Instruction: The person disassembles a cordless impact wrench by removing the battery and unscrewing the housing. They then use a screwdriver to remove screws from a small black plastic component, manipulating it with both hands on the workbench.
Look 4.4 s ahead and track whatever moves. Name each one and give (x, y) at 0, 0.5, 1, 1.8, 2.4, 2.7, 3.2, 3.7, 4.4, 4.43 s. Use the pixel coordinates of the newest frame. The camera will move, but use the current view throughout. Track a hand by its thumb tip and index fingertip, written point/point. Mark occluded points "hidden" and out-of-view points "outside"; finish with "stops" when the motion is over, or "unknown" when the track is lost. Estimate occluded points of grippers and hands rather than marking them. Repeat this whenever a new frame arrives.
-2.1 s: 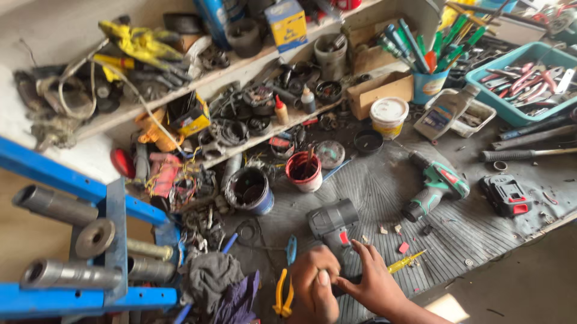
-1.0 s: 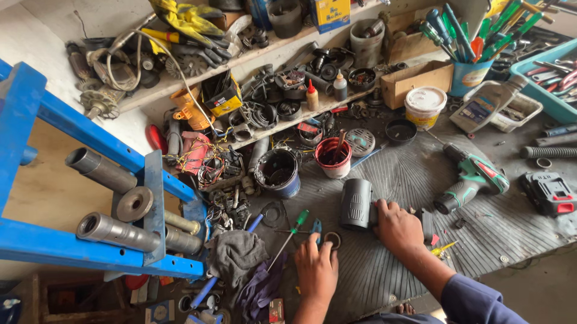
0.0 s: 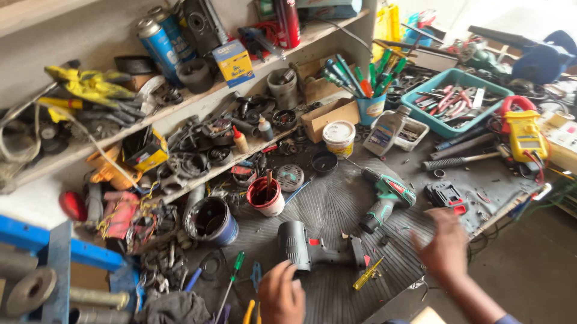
black cordless impact wrench: (316, 251) (369, 229) (377, 211) (359, 212) (367, 221) (372, 222) stops
black and red battery pack: (446, 198) (492, 180) (407, 221) (394, 234) (398, 239) stops
left hand: (297, 281)/(293, 265) (395, 237)/(400, 230) (410, 215)/(410, 206) (397, 214)/(393, 200) (366, 216)/(364, 206) (370, 215)/(367, 212) stops
right hand: (407, 230)/(432, 207) (515, 176)/(545, 153) (428, 191)/(423, 189) (403, 210)/(408, 199) (413, 221)/(408, 208) (417, 220)/(412, 209) (418, 222)/(413, 210) stops

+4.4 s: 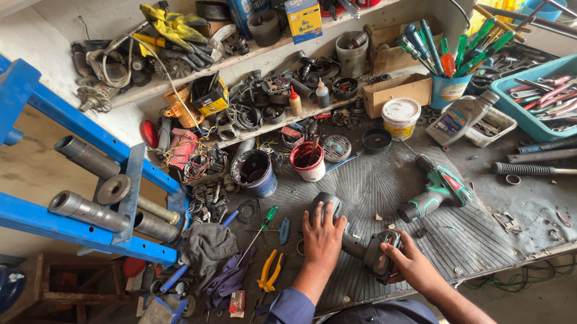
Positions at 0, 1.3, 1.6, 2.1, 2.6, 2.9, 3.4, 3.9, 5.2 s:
black cordless impact wrench: (341, 232) (325, 228) (317, 226) (309, 233) (303, 236) (296, 226) (303, 225) (316, 221) (315, 218)
black and red battery pack: (386, 255) (379, 265) (373, 272) (368, 279) (416, 262) (428, 234) (405, 234) (400, 228) (482, 211)
left hand: (338, 225)/(339, 218) (353, 244)/(358, 243) (345, 244)/(346, 245) (333, 252)/(334, 255) (322, 261)/(321, 263) (313, 250)/(315, 251) (319, 253)/(325, 249) (328, 259)/(339, 244) (320, 266)/(319, 250)
right hand: (383, 243)/(392, 230) (372, 241)/(378, 236) (368, 236)/(373, 238) (358, 241)/(362, 243) (400, 226)/(396, 237) (425, 209)/(423, 205) (410, 215)/(405, 208) (406, 208)/(407, 199) (398, 217)/(397, 211)

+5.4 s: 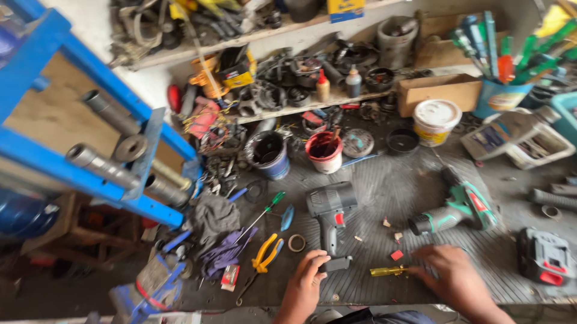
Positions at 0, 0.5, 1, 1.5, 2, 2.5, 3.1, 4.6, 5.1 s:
black cordless impact wrench: (331, 220) (323, 217) (314, 219) (316, 218) (320, 214) stops
yellow tester screwdriver: (393, 271) (391, 245) (391, 245) (385, 244) (406, 242) (448, 237) stops
small red plastic piece and scraps: (397, 255) (397, 255) (397, 255) (397, 255) (397, 255) (397, 255) (397, 255) (397, 255) (379, 237)
left hand: (323, 275)/(327, 258) (304, 267)/(306, 252) (291, 267)/(292, 253) (301, 261)/(302, 246) (348, 226)/(349, 226) (365, 229)/(368, 229) (380, 229)/(386, 227) (376, 211)/(380, 219) (389, 227)/(387, 230)
right hand: (415, 270)/(412, 256) (389, 267)/(394, 258) (363, 271)/(366, 264) (396, 247)/(400, 238) (433, 244)/(428, 238) (423, 255)/(421, 242) (402, 245)/(404, 238) (389, 267)/(383, 256) (413, 249)/(418, 243)

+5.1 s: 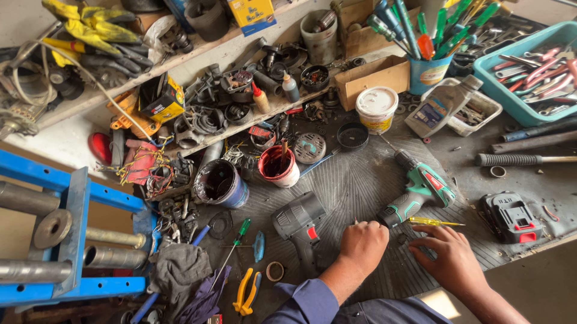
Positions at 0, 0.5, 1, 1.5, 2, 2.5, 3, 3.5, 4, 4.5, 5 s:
small red plastic piece and scraps: (360, 240) (348, 229) (349, 232) (349, 234) (349, 236) hidden hidden hidden hidden (188, 315) outside
left hand: (379, 234)/(378, 237) (342, 215)/(352, 220) (371, 239)/(381, 248) (352, 225)/(353, 229) (348, 219)/(358, 227) (272, 253)/(278, 265) (181, 275)/(183, 278) (149, 203)/(145, 209) (136, 197)/(135, 221) (194, 282)/(211, 265) outside
right hand: (410, 252)/(412, 244) (405, 255)/(406, 246) (380, 259)/(381, 249) (371, 241)/(371, 230) (362, 246)/(360, 232) (368, 247)/(370, 227) (351, 257)/(352, 243) (308, 255)/(309, 253) (310, 271)/(316, 267) (311, 291)/(320, 282) outside

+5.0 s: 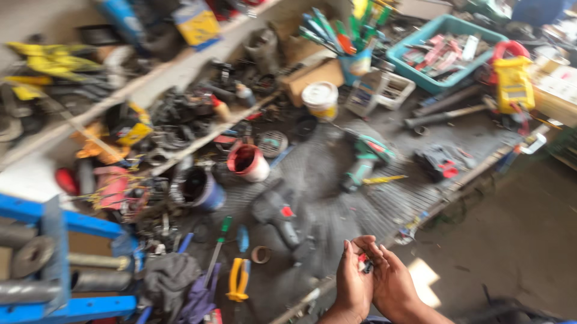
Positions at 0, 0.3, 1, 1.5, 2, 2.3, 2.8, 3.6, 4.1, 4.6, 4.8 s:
black cordless impact wrench: (278, 214) (278, 214) (278, 214) (278, 214) (278, 214) (278, 214) (309, 190) (327, 199) (336, 202) (335, 197) (335, 197)
small red plastic piece and scraps: (363, 262) (443, 273) hidden hidden hidden hidden hidden hidden hidden hidden hidden
left hand: (346, 244)/(371, 243) (433, 253)/(457, 256) (452, 238)/(448, 246) (393, 231)/(391, 235) (342, 198)/(346, 195) (338, 179)/(349, 169) (329, 191)/(313, 169) (327, 208)/(312, 185) (335, 218)/(320, 202) (322, 198)/(323, 195) (322, 192)/(327, 195)
right hand: (383, 249)/(366, 249) (447, 264)/(432, 258) (458, 192)/(450, 192) (420, 199)/(417, 202) (357, 186)/(355, 187) (323, 202)/(322, 189) (355, 140)/(350, 133) (340, 97)/(333, 95) (345, 97)/(344, 97) (335, 177)/(329, 173) (329, 188)/(324, 182)

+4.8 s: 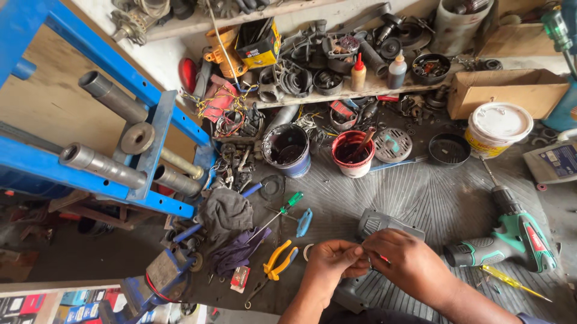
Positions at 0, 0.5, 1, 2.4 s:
left hand: (358, 248)/(364, 252) (364, 266)/(364, 267) (344, 267)/(343, 268) (321, 266)/(325, 265)
right hand: (369, 259)/(367, 247) (371, 275)/(367, 262) (396, 293)/(396, 273) (406, 312)/(401, 301)

